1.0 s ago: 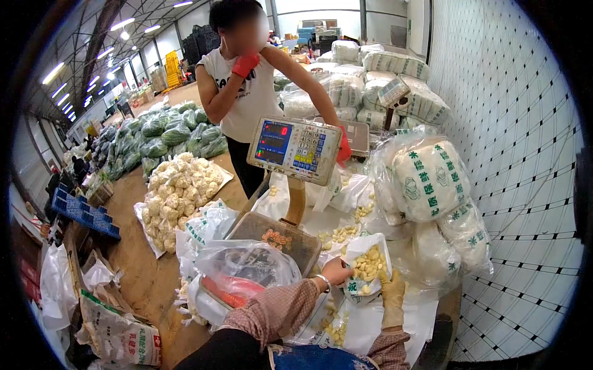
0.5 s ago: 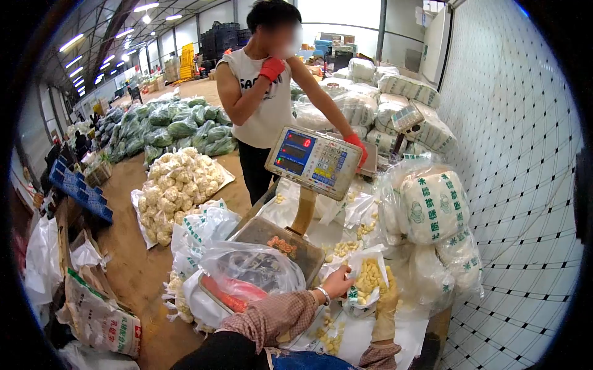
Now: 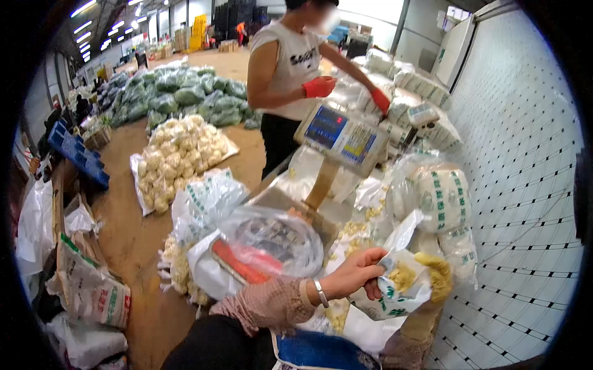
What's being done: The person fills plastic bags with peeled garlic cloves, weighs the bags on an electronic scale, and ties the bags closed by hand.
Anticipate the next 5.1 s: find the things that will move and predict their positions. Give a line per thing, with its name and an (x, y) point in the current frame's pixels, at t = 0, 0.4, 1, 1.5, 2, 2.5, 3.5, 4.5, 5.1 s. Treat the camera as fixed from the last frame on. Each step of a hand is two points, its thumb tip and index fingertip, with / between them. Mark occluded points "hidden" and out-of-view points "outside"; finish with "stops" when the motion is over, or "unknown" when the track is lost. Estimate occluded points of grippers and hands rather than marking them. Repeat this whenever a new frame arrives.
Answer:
white plastic bag with green print: (400, 276) (325, 294) (270, 269) (263, 269) (266, 263) (275, 262) (273, 252) (273, 251) (274, 226)
clear plastic bag: (269, 244) (269, 244) (269, 244) (269, 244) (260, 253) (263, 253) (257, 249) (252, 245) (250, 232)
left hand: (383, 271)/(393, 263) (317, 309)/(331, 303) (255, 264)/(261, 256) (258, 231)/(260, 223) (222, 271)/(227, 258) (241, 279)/(238, 263) (249, 253)/(259, 251) (252, 218)/(247, 210) (238, 205)/(240, 207)
right hand: (432, 271)/(425, 259) (371, 280)/(360, 268) (257, 264)/(269, 238) (265, 251)/(269, 250) (280, 239)/(280, 229) (298, 279)/(311, 257) (302, 252)/(297, 256) (283, 256)/(278, 254) (304, 231)/(299, 215)

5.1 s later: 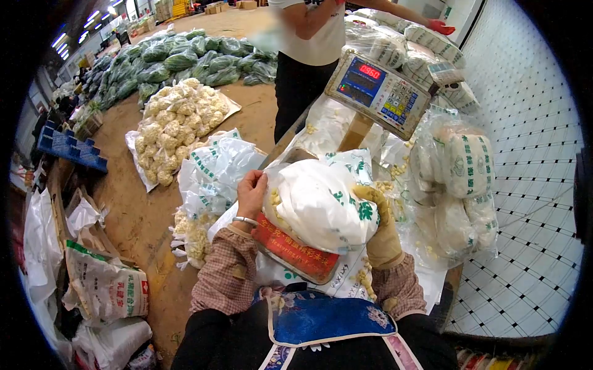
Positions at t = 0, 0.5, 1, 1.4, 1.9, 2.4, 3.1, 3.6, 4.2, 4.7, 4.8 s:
white plastic bag with green print: (326, 203) (358, 218) (420, 223) (424, 227) stops
clear plastic bag: (280, 203) (286, 202) (313, 206) (315, 207) (313, 205) (314, 207) (310, 209) (313, 206) (322, 215) (316, 256) (318, 253)
left hand: (265, 175)/(267, 177) (270, 182)/(269, 182) (281, 193)/(271, 184) (281, 198)/(275, 188) (266, 175)/(272, 175) (267, 184)/(272, 182) (266, 192)/(271, 191) (259, 173)/(264, 162) (269, 187)/(259, 154) (316, 230)/(320, 212) (317, 223)/(324, 220)
right hand: (365, 209)/(358, 190) (370, 239)/(366, 208) (406, 245)/(420, 235) (381, 236)/(385, 238) (349, 218)/(351, 225) (339, 218)/(343, 215) (347, 197)/(358, 193) (361, 207)/(361, 214) (412, 183)/(409, 188) (313, 248)/(308, 238) (327, 227)/(323, 214)

